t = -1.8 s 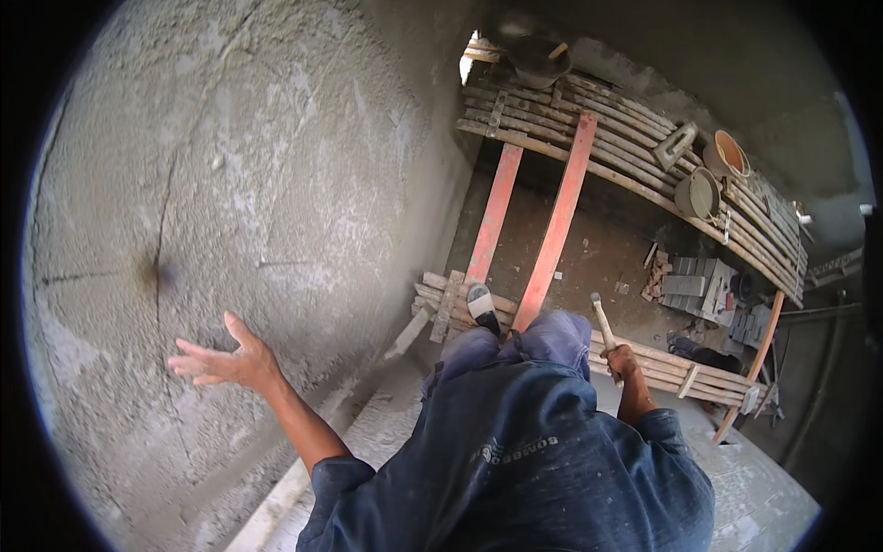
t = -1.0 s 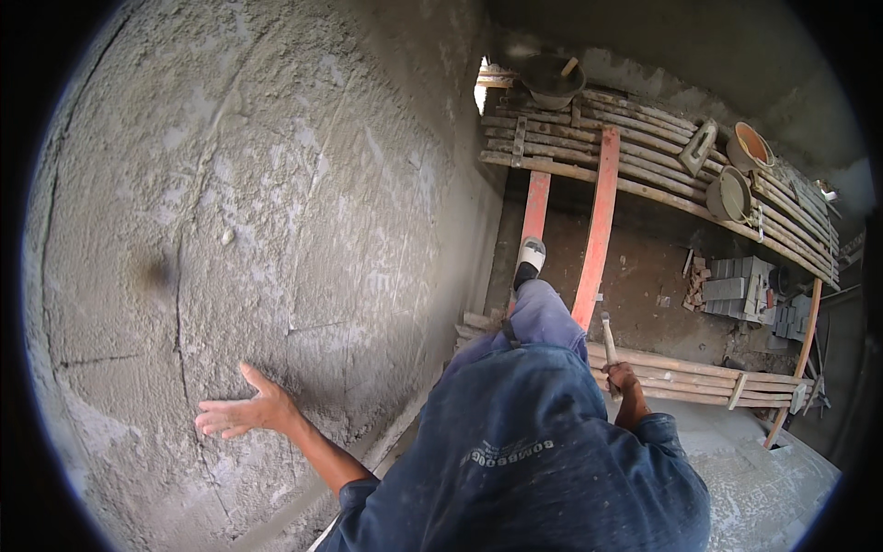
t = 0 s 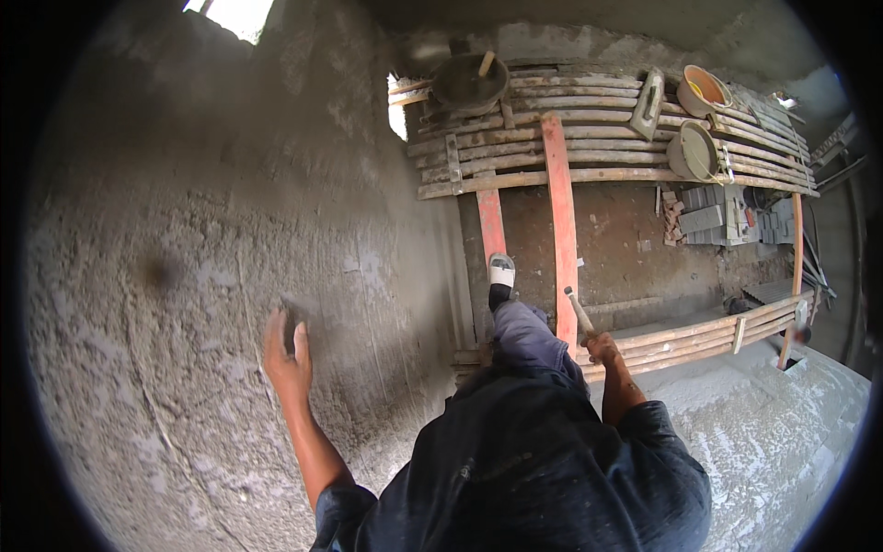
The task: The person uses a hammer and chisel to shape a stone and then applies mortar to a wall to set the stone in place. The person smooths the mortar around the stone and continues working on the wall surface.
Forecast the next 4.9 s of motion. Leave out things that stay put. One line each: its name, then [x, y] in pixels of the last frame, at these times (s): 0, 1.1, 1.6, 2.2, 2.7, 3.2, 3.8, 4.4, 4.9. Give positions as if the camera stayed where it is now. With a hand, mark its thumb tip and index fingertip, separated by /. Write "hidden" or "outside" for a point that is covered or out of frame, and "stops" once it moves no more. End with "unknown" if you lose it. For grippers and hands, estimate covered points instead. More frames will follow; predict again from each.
wooden-handled hammer: [581, 313] [586, 230] [587, 187] [585, 128] [585, 128] [585, 128] [585, 128] [585, 128] hidden
dark bucket of mortar: [469, 84] [469, 84] [469, 84] [469, 84] [469, 84] [529, 81] [606, 225] [540, 381] [520, 387]
left hand: [300, 328]/[282, 316] [321, 280]/[319, 286] [390, 160]/[385, 161] [426, 114]/[415, 113] [459, 62]/[456, 70] [524, 41]/[510, 47] [622, 211]/[605, 203] [549, 386]/[543, 377] [533, 383]/[529, 374]
right hand: [589, 341]/[584, 346] [587, 245]/[590, 255] [584, 182]/[589, 195] [542, 235]/[548, 242] [526, 253]/[524, 270] [418, 322]/[410, 333] [364, 356]/[355, 358] [366, 365]/[352, 360] [366, 369]/[354, 359]

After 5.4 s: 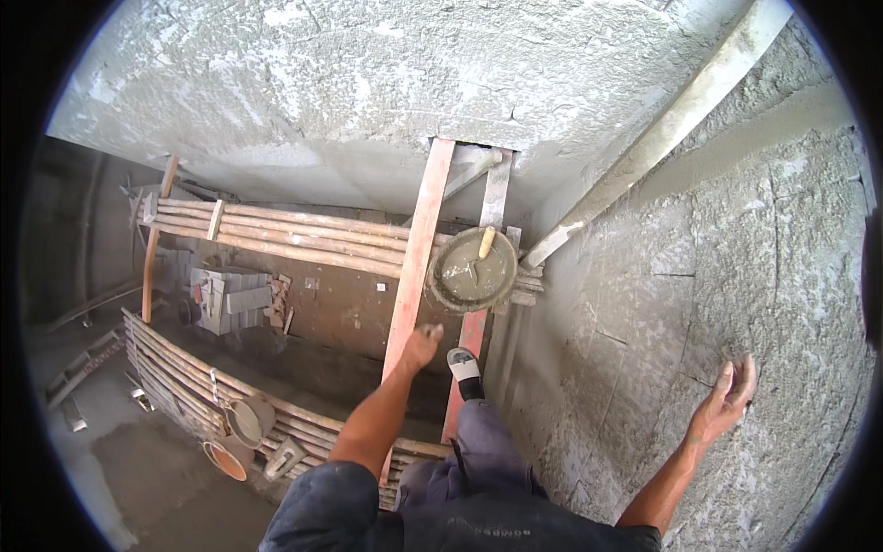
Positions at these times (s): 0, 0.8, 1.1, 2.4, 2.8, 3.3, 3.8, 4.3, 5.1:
wooden-handled trowel: [483, 254] [483, 254] [483, 254] [483, 254] [483, 254] [483, 254] [481, 255] [491, 297] [488, 316]
left hand: [440, 326]/[436, 328] [219, 286]/[215, 290] [250, 1]/outside unknown
right hand: [731, 369]/[747, 358] [758, 360]/[766, 366] [765, 359]/[758, 375] [767, 376]/[751, 390] [548, 287]/[553, 310] [308, 222]/[311, 255] [485, 230]/[498, 245] [507, 290]/[515, 292] [473, 317]/[484, 320]

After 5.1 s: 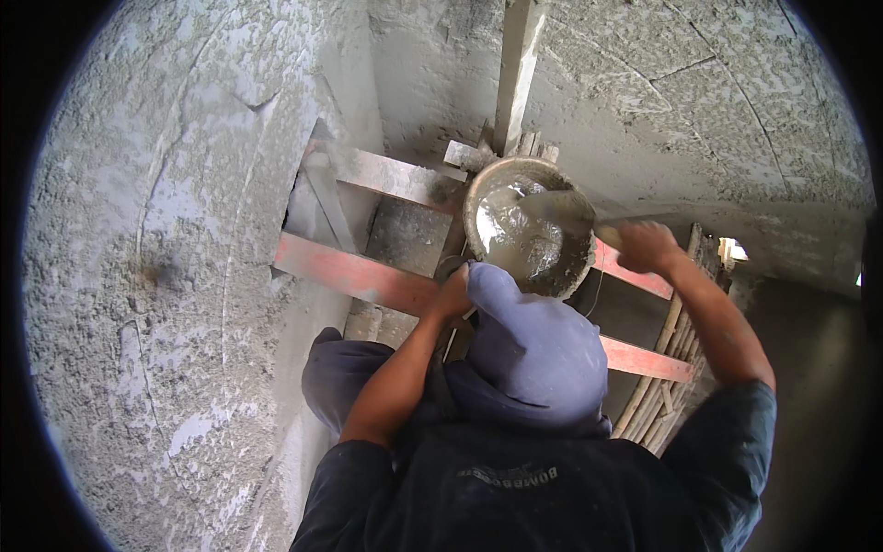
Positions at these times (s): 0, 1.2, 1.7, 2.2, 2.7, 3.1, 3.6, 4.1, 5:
wooden-handled trowel: [585, 224] [520, 282] [540, 276] [565, 202] [556, 267] [540, 216] [575, 219] [527, 286] [516, 277]
left hand: [490, 285]/[487, 272] [481, 261]/[471, 251] [486, 259]/[475, 249] [483, 260]/[478, 251] [490, 255]/[486, 248] [484, 253]/[477, 243] [487, 257]/[479, 245] [482, 260]/[473, 248] [478, 258]/[468, 248]
right hand: [620, 255]/[621, 237] [523, 302]/[521, 300] [554, 300]/[547, 292] [591, 223]/[593, 206] [582, 291]/[584, 277] [563, 238]/[549, 227] [604, 242]/[598, 227] [529, 308]/[525, 306] [520, 302]/[516, 301]

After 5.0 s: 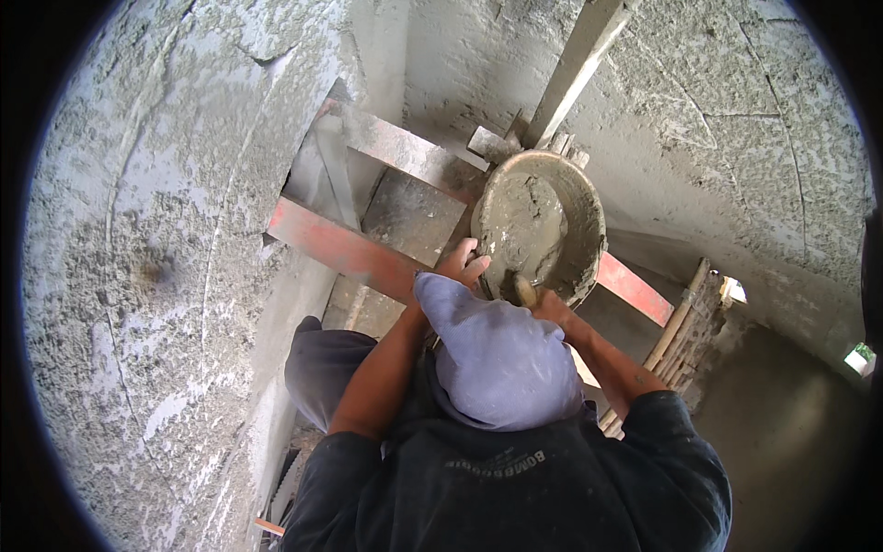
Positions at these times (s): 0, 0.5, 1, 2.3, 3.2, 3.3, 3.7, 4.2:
wooden-handled trowel: [520, 284] [588, 244] [526, 280] [588, 215] [578, 252] [586, 233] [520, 284] [554, 268]
right hand: [521, 312]/[516, 309] [594, 276]/[605, 261] [529, 308]/[532, 305] [606, 244]/[610, 225] [582, 280]/[589, 273] [597, 265]/[609, 249] [528, 315]/[532, 307] [575, 291]/[572, 271]

